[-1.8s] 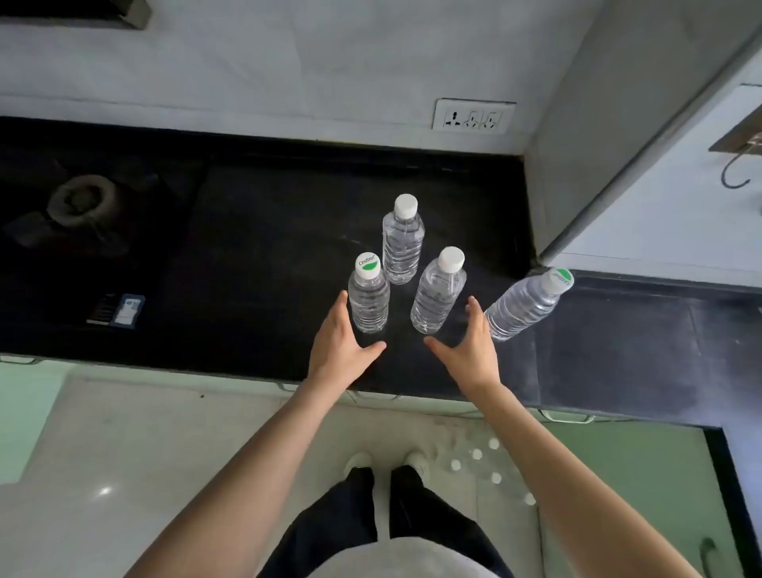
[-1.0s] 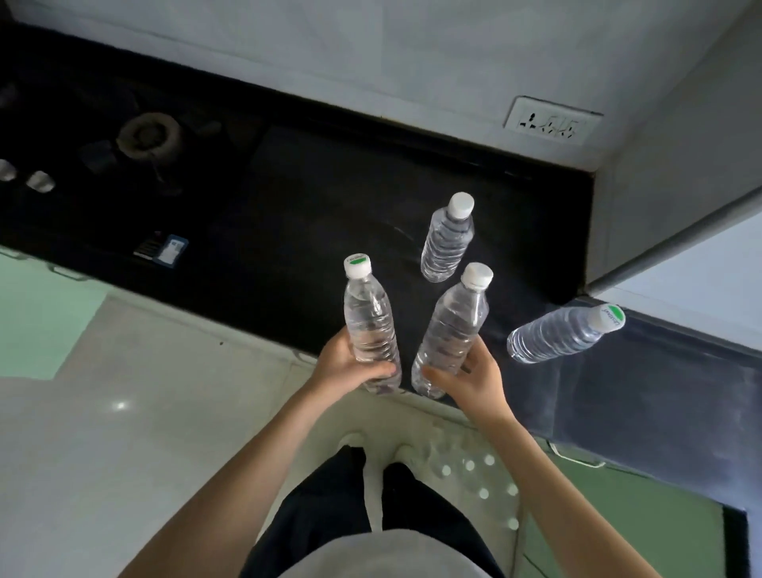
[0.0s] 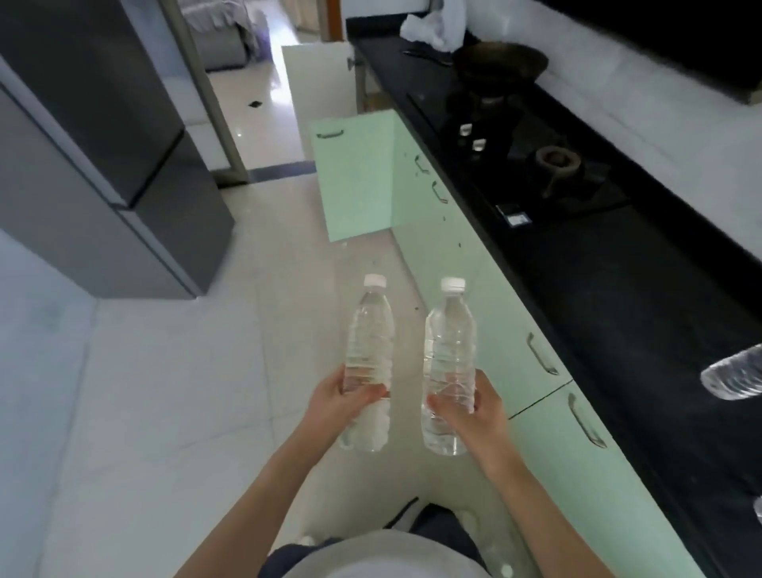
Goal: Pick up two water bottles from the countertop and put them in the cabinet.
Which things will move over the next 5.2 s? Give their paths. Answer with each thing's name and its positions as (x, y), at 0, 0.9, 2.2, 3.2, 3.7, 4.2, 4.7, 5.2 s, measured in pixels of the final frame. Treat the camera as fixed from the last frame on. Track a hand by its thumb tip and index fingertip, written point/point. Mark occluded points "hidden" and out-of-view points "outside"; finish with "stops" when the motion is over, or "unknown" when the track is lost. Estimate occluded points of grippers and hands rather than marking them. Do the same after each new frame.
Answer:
clear water bottle with green-marked cap: (369, 364) (48, 308) (201, 42) (303, 47) (342, 131) (367, 156) stops
clear water bottle with white cap: (449, 367) (148, 286) (247, 70) (315, 61) (352, 150) (374, 170) stops
left hand: (383, 393)/(379, 378) (78, 320)/(88, 325) (210, 58)/(215, 66) (301, 63)/(305, 66) (341, 142)/(344, 145) (368, 165)/(369, 166) (372, 166)/(373, 167) (369, 167)/(375, 164)
right hand: (428, 398)/(442, 376) (145, 310)/(158, 299) (238, 80)/(249, 81) (306, 65)/(312, 69) (346, 152)/(350, 156) (370, 171)/(372, 174) (369, 169)/(374, 174) (367, 170)/(373, 168)

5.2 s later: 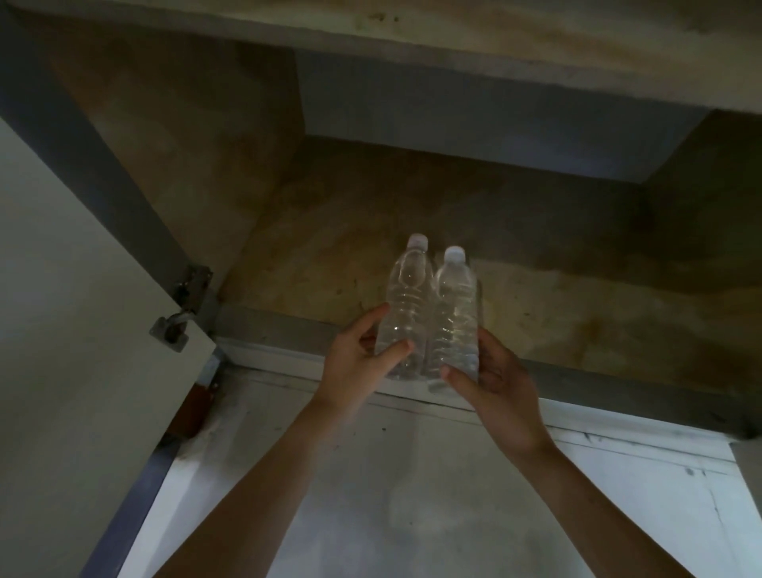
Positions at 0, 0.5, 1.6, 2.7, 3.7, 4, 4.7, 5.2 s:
clear water bottle with green-marked cap: (407, 310) (412, 270) (444, 217) (444, 217) hidden hidden hidden hidden
clear water bottle with white cap: (455, 319) (454, 277) (480, 264) (480, 264) hidden hidden hidden hidden
left hand: (412, 345)/(393, 306) (429, 299)/(412, 265) (408, 293)/(392, 297) unknown
right hand: (442, 367)/(452, 331) (441, 316)/(452, 284) (508, 299)/(518, 285) unknown

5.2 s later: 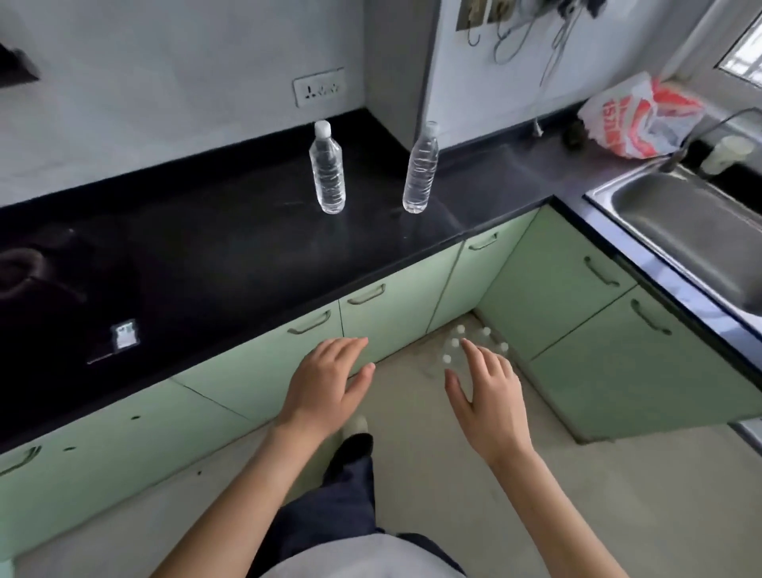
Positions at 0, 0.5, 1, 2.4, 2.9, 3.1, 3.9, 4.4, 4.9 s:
clear water bottle with white cap: (327, 169) (327, 169) (327, 169) (296, 191) (288, 406) outside outside hidden hidden
clear water bottle with green-marked cap: (420, 169) (420, 169) (420, 169) (339, 161) (286, 325) (257, 469) outside hidden hidden
left hand: (369, 363)/(363, 343) (339, 215)/(331, 213) (352, 207)/(317, 193) (330, 203)/(299, 205) (309, 393)/(298, 405) (307, 567)/outside outside unknown
right hand: (451, 371)/(466, 345) (412, 226)/(422, 208) (420, 197)/(437, 171) (352, 191)/(347, 173) (312, 343)/(293, 330) (291, 480)/(271, 470) outside unknown

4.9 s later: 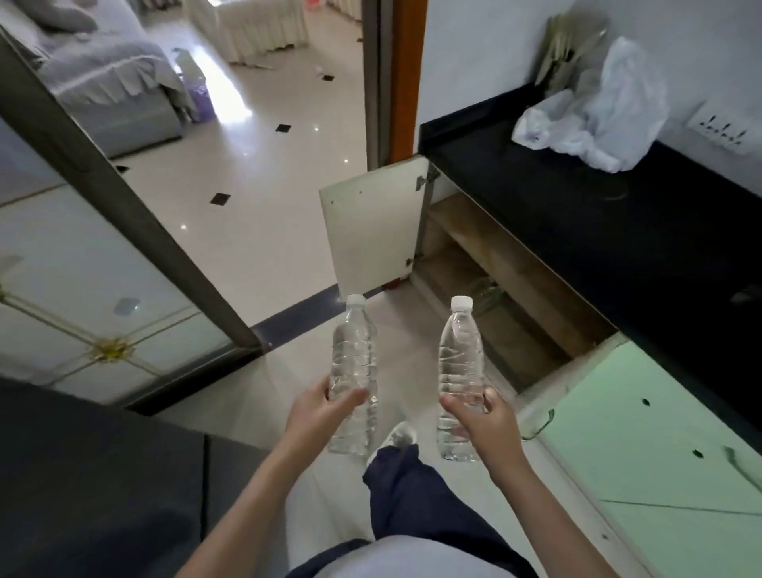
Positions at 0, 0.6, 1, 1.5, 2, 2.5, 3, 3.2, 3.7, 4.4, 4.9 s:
clear water bottle with white cap: (354, 377) (419, 201) (433, 236) (457, 296) (473, 318) (475, 320) (478, 314) (481, 309) (483, 305) (489, 291) (489, 291)
clear water bottle with green-marked cap: (460, 379) (488, 245) (469, 291) (480, 332) (489, 343) (488, 335) (491, 328) (494, 324) (496, 320) stops
left hand: (368, 391)/(360, 386) (413, 244)/(417, 238) (424, 267)/(423, 268) (455, 312)/(454, 314) (477, 329)/(473, 327) (470, 334)/(472, 326) (471, 331)/(476, 320) (475, 323)/(480, 314) (476, 316)/(482, 308) (462, 309)/(464, 307) (486, 212)/(488, 220)
right hand: (444, 399)/(454, 391) (467, 256)/(479, 262) (453, 300)/(461, 303) (470, 336)/(476, 339) (481, 343)/(483, 347) (473, 345)/(488, 343) (476, 337)/(490, 334) (479, 333)/(493, 328) (480, 326)/(498, 324) (482, 320)/(493, 323) (508, 249)/(522, 256)

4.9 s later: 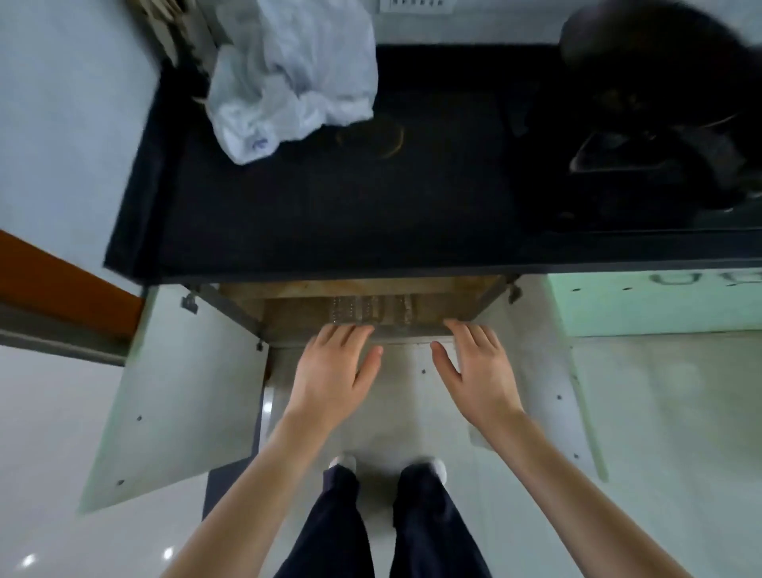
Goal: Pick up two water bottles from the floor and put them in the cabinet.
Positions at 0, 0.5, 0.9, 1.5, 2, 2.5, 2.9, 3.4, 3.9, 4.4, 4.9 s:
left hand: (377, 344)/(371, 329) (404, 437)/(402, 381) (644, 542)/(623, 477) outside outside outside outside outside outside outside outside
right hand: (437, 344)/(447, 327) (557, 533)/(578, 484) outside outside outside outside outside outside outside outside outside

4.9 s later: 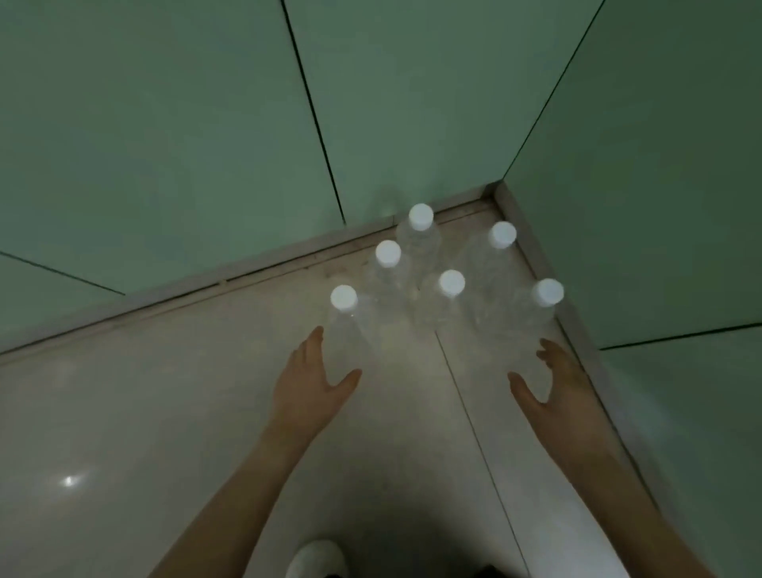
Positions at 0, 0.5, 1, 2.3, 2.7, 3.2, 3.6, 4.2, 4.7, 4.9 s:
clear water bottle with white cap: (350, 322) (349, 315) (342, 338) hidden hidden hidden hidden hidden hidden hidden
clear water bottle with white cap: (524, 312) (518, 309) (535, 338) hidden hidden hidden hidden hidden hidden hidden
left hand: (359, 369)/(315, 327) (371, 344)/(342, 319) (370, 373)/(343, 350) unknown
right hand: (512, 378)/(541, 345) (488, 336)/(515, 309) (489, 355)/(509, 344) unknown

